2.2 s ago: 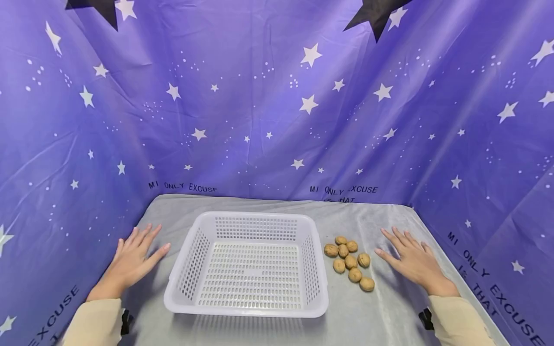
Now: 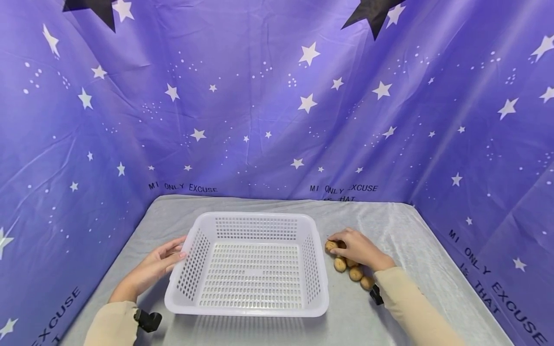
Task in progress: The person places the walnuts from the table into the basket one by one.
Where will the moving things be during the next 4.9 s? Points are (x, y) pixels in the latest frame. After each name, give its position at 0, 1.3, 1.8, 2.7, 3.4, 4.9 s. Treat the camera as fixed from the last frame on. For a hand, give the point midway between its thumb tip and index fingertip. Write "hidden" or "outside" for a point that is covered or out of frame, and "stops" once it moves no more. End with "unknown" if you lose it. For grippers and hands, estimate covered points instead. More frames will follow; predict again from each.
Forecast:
brown walnut: (331, 247) (253, 228) (231, 245) stops
right hand: (334, 247) (253, 232) (231, 248) (237, 233) (292, 213) (343, 236)

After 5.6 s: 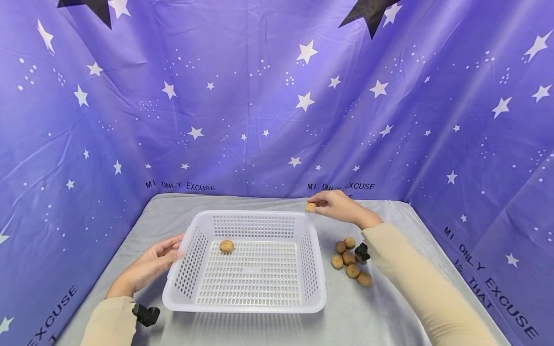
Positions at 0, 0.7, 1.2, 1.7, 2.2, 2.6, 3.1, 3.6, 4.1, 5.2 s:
brown walnut: (311, 207) (255, 225) (242, 246) stops
brown walnut: (350, 242) (350, 242) (350, 242) (350, 242) (350, 242) (350, 242) (350, 242) (350, 242) (349, 240) (301, 213)
right hand: (313, 207) (257, 227) (243, 247) (245, 247) (255, 227) (283, 212) (325, 218) (351, 242) (353, 241) (303, 214)

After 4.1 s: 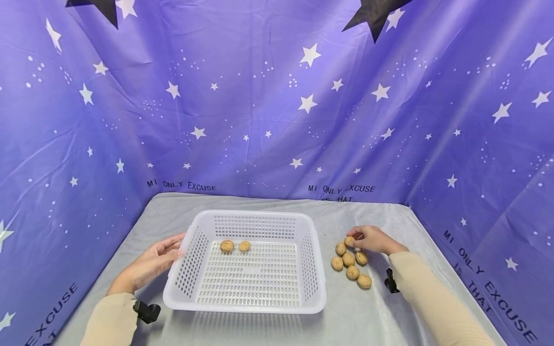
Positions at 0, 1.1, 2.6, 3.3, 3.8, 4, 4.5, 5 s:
brown walnut: (350, 241) (302, 214) (259, 247) stops
right hand: (353, 243) (305, 215) (261, 248) (271, 226) (306, 219) (320, 223) (339, 244) (343, 249)

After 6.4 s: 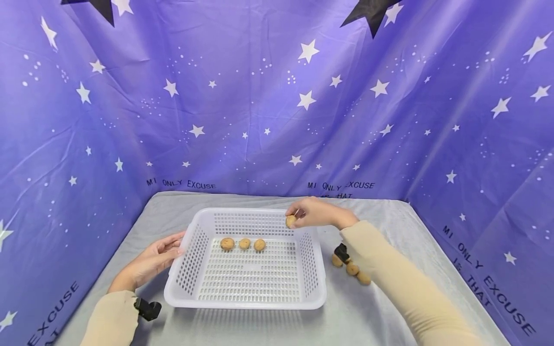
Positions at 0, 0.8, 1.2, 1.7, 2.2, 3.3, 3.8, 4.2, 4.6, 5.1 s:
brown walnut: (291, 221) (272, 241) stops
brown walnut: (361, 253) (361, 253) (361, 253) (361, 253) hidden (362, 255) (361, 249) (349, 229) (318, 218) (264, 233)
right hand: (294, 223) (273, 245) (273, 247) (273, 235) (293, 223) (362, 254) (361, 249) (349, 229) (317, 219) (262, 234)

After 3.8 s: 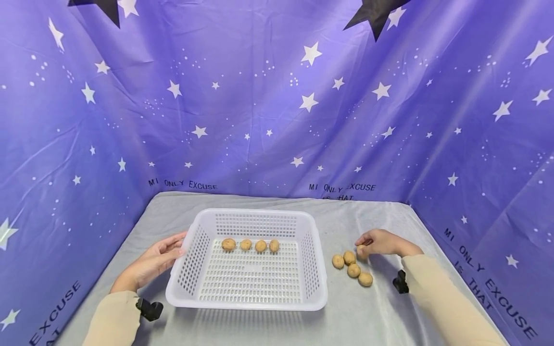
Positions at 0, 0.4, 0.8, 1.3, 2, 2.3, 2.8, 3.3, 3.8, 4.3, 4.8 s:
brown walnut: (362, 251) (351, 231) (320, 219) (266, 233) (224, 262) stops
right hand: (363, 251) (350, 231) (319, 220) (264, 235) (223, 263) (221, 265) (224, 258) (240, 246) (274, 236) (319, 231) (346, 247)

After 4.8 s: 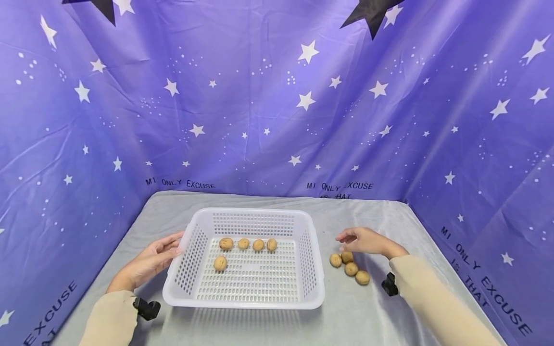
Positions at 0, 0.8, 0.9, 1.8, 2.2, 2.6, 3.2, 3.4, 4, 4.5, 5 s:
brown walnut: (347, 257) (346, 251) (344, 247) (355, 246) (359, 245) (347, 230) (303, 219) (281, 225) (240, 256) (236, 264) (237, 264)
right hand: (343, 246) (348, 248) (348, 244) (355, 248) (360, 248) (348, 231) (303, 221) (281, 228) (239, 261) (236, 268) (240, 258)

